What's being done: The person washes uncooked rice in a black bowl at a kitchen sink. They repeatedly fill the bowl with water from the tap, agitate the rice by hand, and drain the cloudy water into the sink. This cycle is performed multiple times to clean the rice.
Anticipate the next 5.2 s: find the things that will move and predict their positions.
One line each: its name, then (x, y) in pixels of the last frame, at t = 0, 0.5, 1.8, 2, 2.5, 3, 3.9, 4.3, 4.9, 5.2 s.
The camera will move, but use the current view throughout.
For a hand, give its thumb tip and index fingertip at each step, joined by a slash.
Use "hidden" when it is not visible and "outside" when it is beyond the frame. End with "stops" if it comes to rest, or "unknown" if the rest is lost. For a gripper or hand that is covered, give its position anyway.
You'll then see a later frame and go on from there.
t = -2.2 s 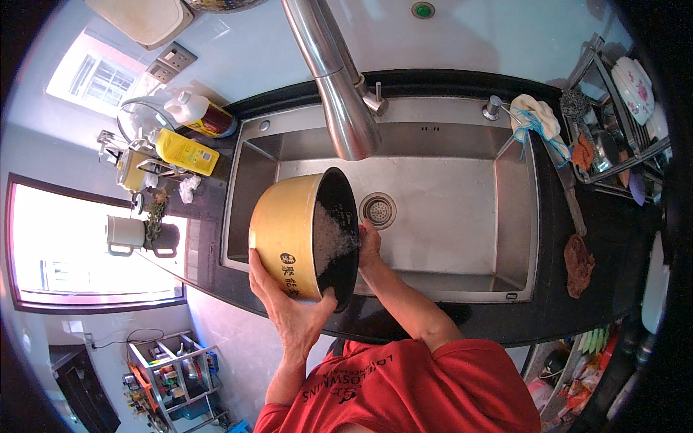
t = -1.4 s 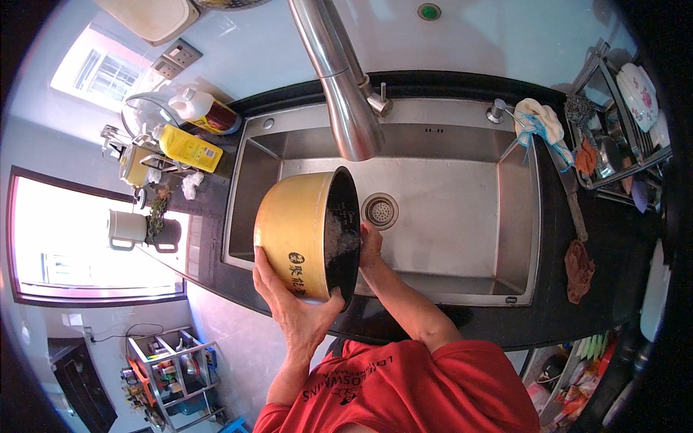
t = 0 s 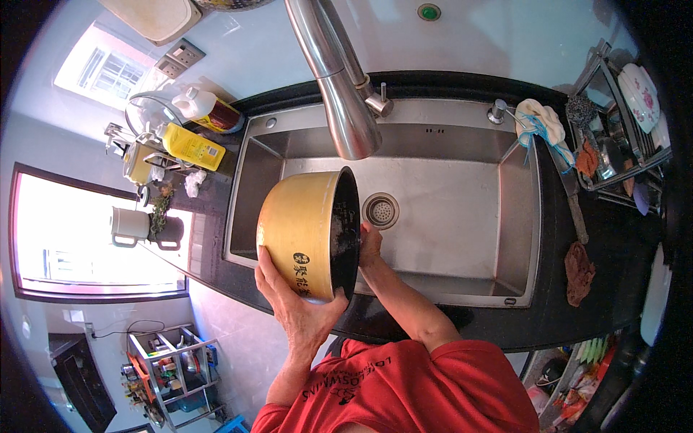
black and gold rice cooker bowl: (310, 237) (310, 237) (311, 231) (319, 231) (333, 225) (346, 215) (358, 211) stops
uncooked white rice: (338, 233) (339, 232) (326, 234) (342, 240) (350, 232) (368, 216) (393, 213) (397, 214) (381, 217) (380, 220)
right hand: (360, 221)/(359, 230) (360, 222)/(350, 224) (377, 213)/(370, 220) (393, 198)/(388, 208) (347, 231)/(342, 215) (354, 244)/(356, 235) (389, 89)/(388, 88) (410, 107)/(409, 98) (423, 176)/(422, 179) (420, 179)/(418, 181)

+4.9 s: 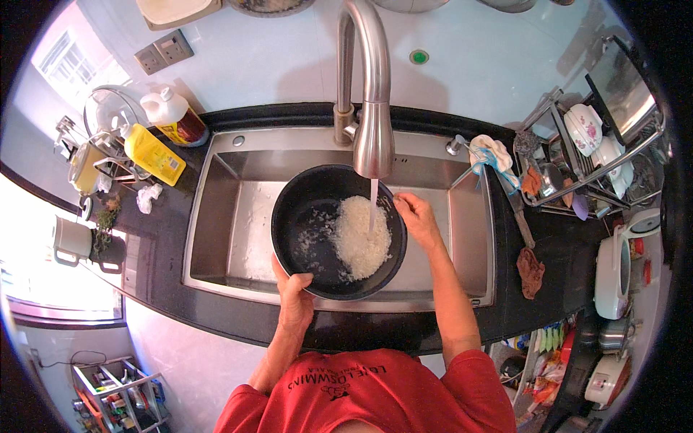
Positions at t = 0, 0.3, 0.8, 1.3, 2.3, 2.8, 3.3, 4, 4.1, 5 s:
black and gold rice cooker bowl: (339, 232) (341, 232) (340, 230) (337, 229) (351, 231) (360, 231) (341, 232) (355, 236) (357, 234) (356, 230)
left hand: (308, 279)/(289, 240) (313, 277)/(282, 242) (316, 269)/(278, 244) (316, 267)/(274, 244) (324, 265)/(293, 242) (328, 267)/(312, 247) (321, 271)/(291, 244) (325, 275)/(299, 244) stops
right hand: (396, 199)/(393, 202) (392, 202)/(389, 204) (392, 203)/(387, 204) (391, 202)/(387, 202) (408, 197)/(406, 194) (412, 200)/(411, 198) (396, 218)/(395, 208) (385, 242)/(388, 241) (393, 217)/(392, 217) (397, 122)/(393, 127)

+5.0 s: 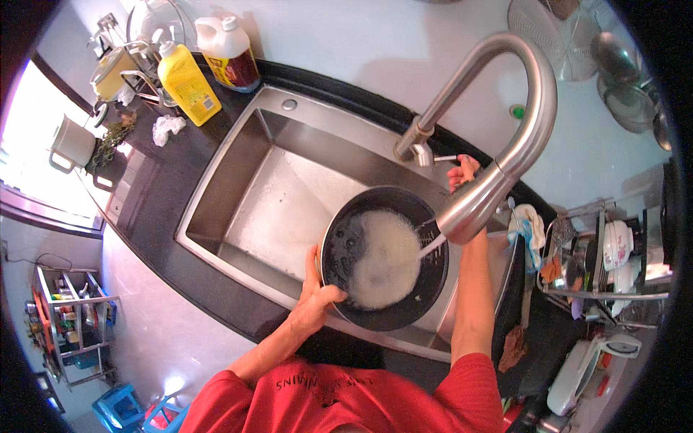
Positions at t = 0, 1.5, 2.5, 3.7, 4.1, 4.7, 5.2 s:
left hand: (341, 292)/(318, 244) (333, 298)/(335, 255) (331, 295)/(335, 255) (338, 293)/(336, 244) (334, 297)/(337, 254) (337, 292)/(329, 247) (331, 285)/(325, 241)
right hand: (461, 158)/(454, 160) (339, 273)/(334, 261) (347, 246)/(349, 238) (401, 282)/(392, 268) (353, 284)/(336, 270) (436, 227)/(433, 229) (442, 144)/(433, 157)

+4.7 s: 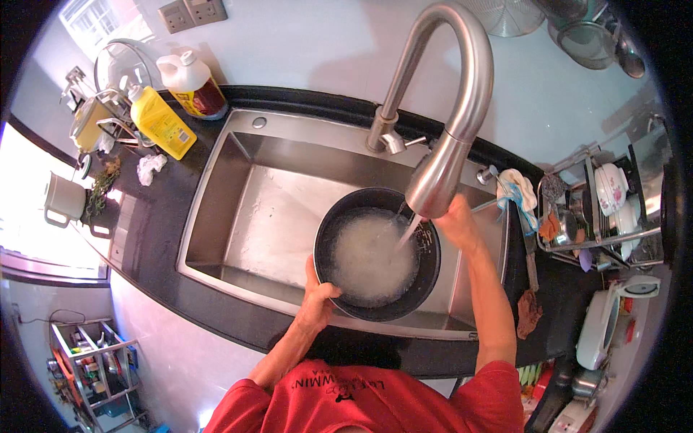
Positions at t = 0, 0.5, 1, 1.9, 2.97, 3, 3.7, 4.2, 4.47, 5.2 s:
black and gold rice cooker bowl: (377, 253) (368, 247) (371, 252) (365, 262) (351, 270) (351, 270) (337, 261) (325, 254) (315, 252) (298, 247)
uncooked white rice: (375, 258) (367, 249) (364, 262) (363, 273) (338, 271) (338, 271) (343, 256) (335, 257) (331, 263) (315, 256)
left hand: (337, 291)/(323, 249) (329, 285)/(318, 244) (331, 291)/(319, 247) (323, 305)/(312, 258) (310, 312)/(300, 270) (310, 312)/(301, 271) (296, 304)/(292, 262) (284, 300)/(272, 250) (276, 299)/(262, 249) (278, 296)/(241, 252)
right hand: (422, 210)/(419, 213) (416, 129)/(409, 143) (353, 229)/(352, 222) (337, 240)/(338, 233) (344, 273)/(344, 261) (340, 281)/(339, 271) (328, 283)/(325, 274) (320, 269)/(316, 261) (372, 229)/(373, 220) (366, 231)/(353, 232)

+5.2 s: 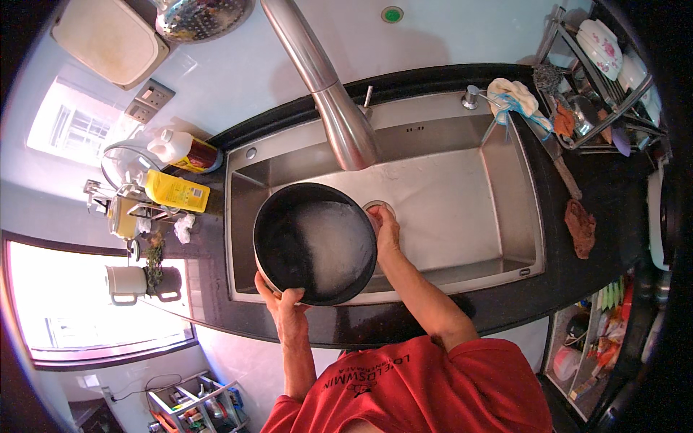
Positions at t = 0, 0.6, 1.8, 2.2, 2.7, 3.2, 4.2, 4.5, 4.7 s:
black and gold rice cooker bowl: (315, 244) (313, 242) (312, 241) (308, 244) (303, 250) stops
uncooked white rice: (334, 246) (328, 247) (324, 247) (320, 249) (316, 253) (316, 255) (320, 252) stops
left hand: (298, 291)/(263, 265) (301, 290)/(259, 270) (313, 289)/(252, 265) (319, 289)/(251, 272) (317, 296)/(250, 279) (319, 298)/(249, 281) (326, 293)/(254, 280) stops
right hand: (382, 205)/(370, 211) (378, 209)/(367, 212) (371, 214)/(363, 218) (371, 212)/(358, 219) (363, 215)/(351, 225) (360, 217)/(350, 230) stops

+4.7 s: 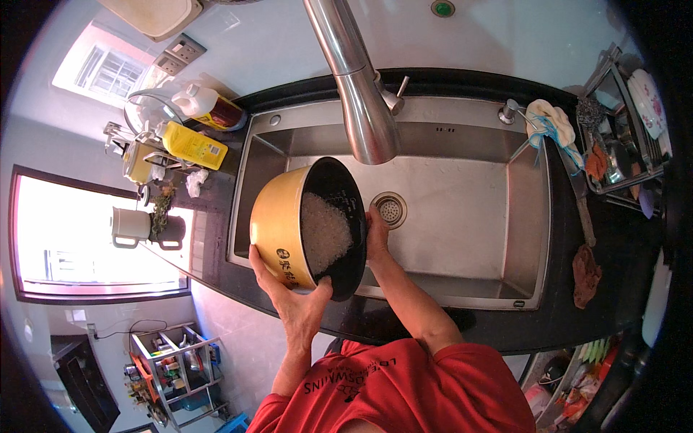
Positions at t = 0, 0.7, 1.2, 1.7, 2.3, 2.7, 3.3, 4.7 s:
black and gold rice cooker bowl: (310, 228) (311, 227) (313, 225) (326, 219) (349, 231) (351, 233) (353, 236) (346, 231)
uncooked white rice: (326, 232) (327, 230) (328, 230) (348, 224) (366, 240) (373, 236) (375, 241) (364, 232)
left hand: (322, 280)/(253, 249) (324, 279)/(255, 246) (310, 270)/(254, 245) (299, 267)/(267, 228) (319, 276)/(294, 239) (325, 279)/(298, 244) (324, 281)/(304, 240) (312, 281)/(300, 237)
right hand: (373, 204)/(362, 219) (377, 205)/(366, 219) (381, 202)/(369, 214) (398, 194)/(389, 205) (379, 241)/(370, 234) (401, 243)/(403, 235) (403, 247)/(409, 243) (346, 246)/(344, 241)

